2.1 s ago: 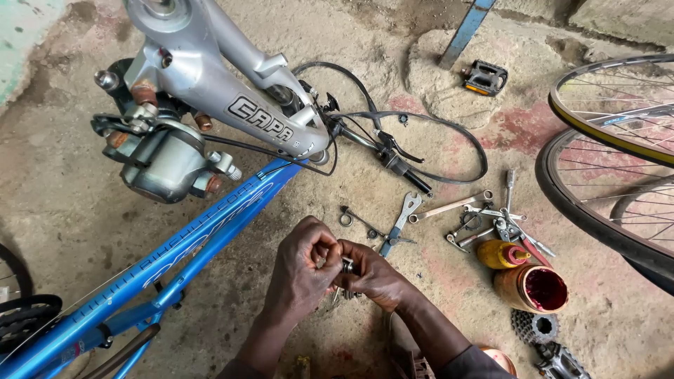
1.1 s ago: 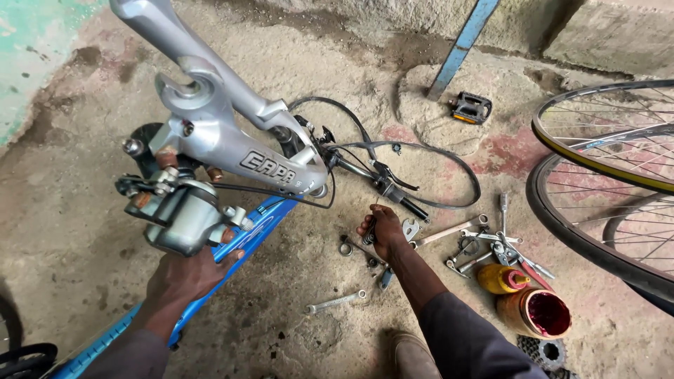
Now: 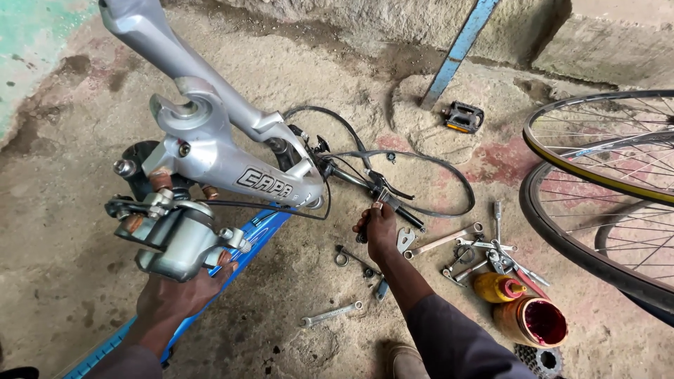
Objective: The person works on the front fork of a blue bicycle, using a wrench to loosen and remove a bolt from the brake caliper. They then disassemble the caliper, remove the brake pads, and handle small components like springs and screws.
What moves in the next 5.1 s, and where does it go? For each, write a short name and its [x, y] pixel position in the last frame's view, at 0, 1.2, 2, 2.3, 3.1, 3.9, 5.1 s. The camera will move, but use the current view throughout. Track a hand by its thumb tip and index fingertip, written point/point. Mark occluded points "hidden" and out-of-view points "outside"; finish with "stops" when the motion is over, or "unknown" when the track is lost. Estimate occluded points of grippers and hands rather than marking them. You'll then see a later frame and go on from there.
left hand: [217, 262]/[215, 244] [228, 265]/[205, 256] [244, 262]/[208, 262] [216, 256]/[213, 251] [214, 259]/[217, 240] [238, 260]/[204, 261] [244, 259]/[206, 266]
right hand: [379, 205]/[375, 202] [389, 214]/[390, 212] [372, 212]/[366, 213] [375, 210]/[368, 212] [375, 210]/[364, 212] [376, 207]/[362, 210] [376, 204]/[363, 209]

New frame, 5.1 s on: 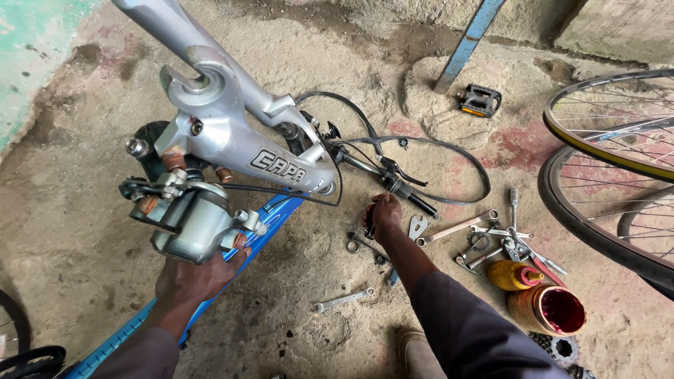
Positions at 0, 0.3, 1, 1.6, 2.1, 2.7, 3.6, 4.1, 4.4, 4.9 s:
left hand: [256, 250]/[219, 256] [256, 247]/[219, 257] [249, 252]/[216, 234] [254, 248]/[222, 242] [249, 247]/[219, 244] [253, 243]/[219, 235] [234, 256]/[233, 233] [227, 257]/[237, 238] [241, 257]/[220, 244] [223, 268]/[236, 247]
right hand: [389, 196]/[375, 201] [387, 193]/[373, 197] [392, 190]/[381, 195] [385, 191]/[374, 198] [381, 194]/[377, 202] [395, 193]/[364, 192] [393, 194]/[378, 199] [382, 199]/[376, 203] [382, 199]/[379, 204] [380, 203]/[377, 210]

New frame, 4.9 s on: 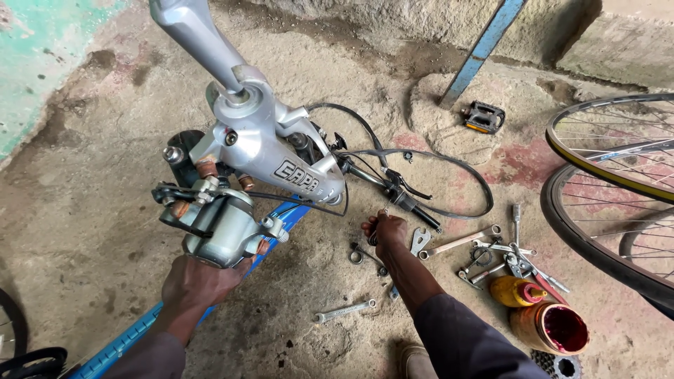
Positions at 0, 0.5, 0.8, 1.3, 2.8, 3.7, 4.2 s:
folding hex key multi-tool: [374, 233] [368, 230] [368, 228] [366, 226] [361, 237] [368, 230] [366, 233]
left hand: [228, 271]/[242, 251] [220, 264]/[243, 245] [218, 266]/[255, 241] [230, 266]/[238, 248] [218, 266]/[251, 244] [238, 272]/[236, 245] [242, 265]/[232, 255]
right hand: [384, 212]/[381, 219] [384, 211]/[369, 212] [387, 213]/[370, 206] [383, 216]/[370, 211] [382, 204]/[377, 211] [384, 205]/[376, 211] [381, 207]/[371, 213]

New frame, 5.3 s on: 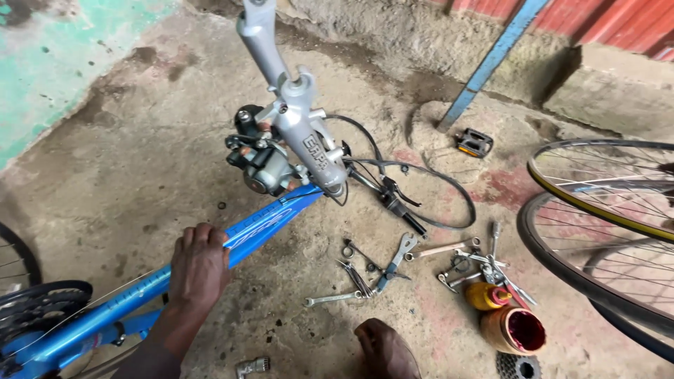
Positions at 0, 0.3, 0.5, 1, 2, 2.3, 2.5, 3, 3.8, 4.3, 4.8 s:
blue bicycle frame with silver fork: [258, 226] [262, 228] [256, 228] [228, 252] [239, 250] [231, 250] [226, 249] [227, 250] [214, 216] [51, 361] [143, 318]
left hand: [225, 255]/[221, 239] [211, 262]/[215, 242] [212, 261]/[217, 240] [210, 325]/[210, 305] [182, 292]/[150, 292] [182, 289]/[150, 296] [183, 291]/[152, 294] [181, 289]/[151, 292] [187, 256]/[155, 236] outside/[189, 345] [258, 329]/[237, 299]
right hand: [359, 334]/[361, 339] [354, 342]/[357, 346] [356, 341]/[360, 347] [352, 345]/[354, 352] [402, 230]/[415, 214] [390, 216]/[405, 212] [406, 207]/[412, 209] [424, 220]/[426, 223] [397, 237]/[393, 239] [334, 179]/[338, 176] [304, 193]/[355, 167]

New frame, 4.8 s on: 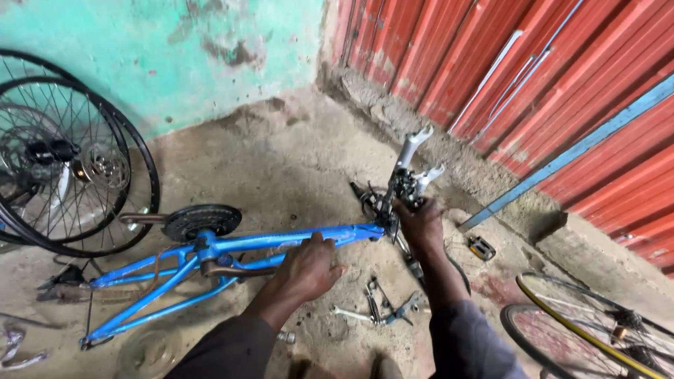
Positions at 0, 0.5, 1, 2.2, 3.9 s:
blue bicycle frame with silver fork: [284, 240] [284, 251] [306, 247] [293, 249] [259, 252]
left hand: [339, 275]/[326, 257] [356, 258]/[348, 242] [387, 202]/[375, 197] [392, 213]/[374, 187] [339, 251]/[326, 234]
right hand: [391, 210]/[415, 210] [388, 220]/[402, 211] [383, 223]/[386, 225] [394, 205]/[390, 208] outside

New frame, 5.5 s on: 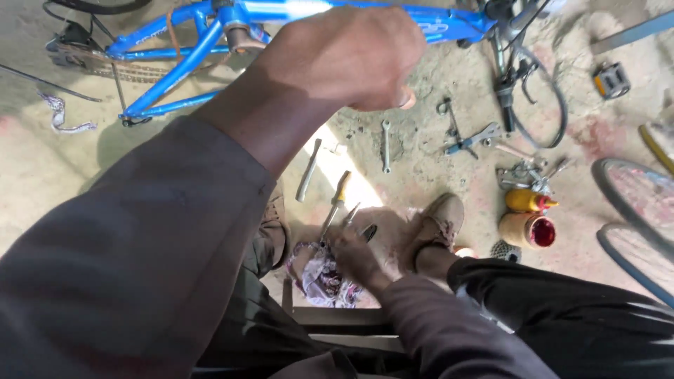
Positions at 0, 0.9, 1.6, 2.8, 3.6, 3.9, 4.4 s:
blue bicycle frame with silver fork: [300, 13] outside stops
left hand: [406, 97]/[384, 63] outside/[456, 32] outside outside outside outside outside
right hand: [343, 242]/[332, 236] outside/[548, 5] outside/[503, 11] outside outside [421, 56]/[445, 2] outside/[461, 7]

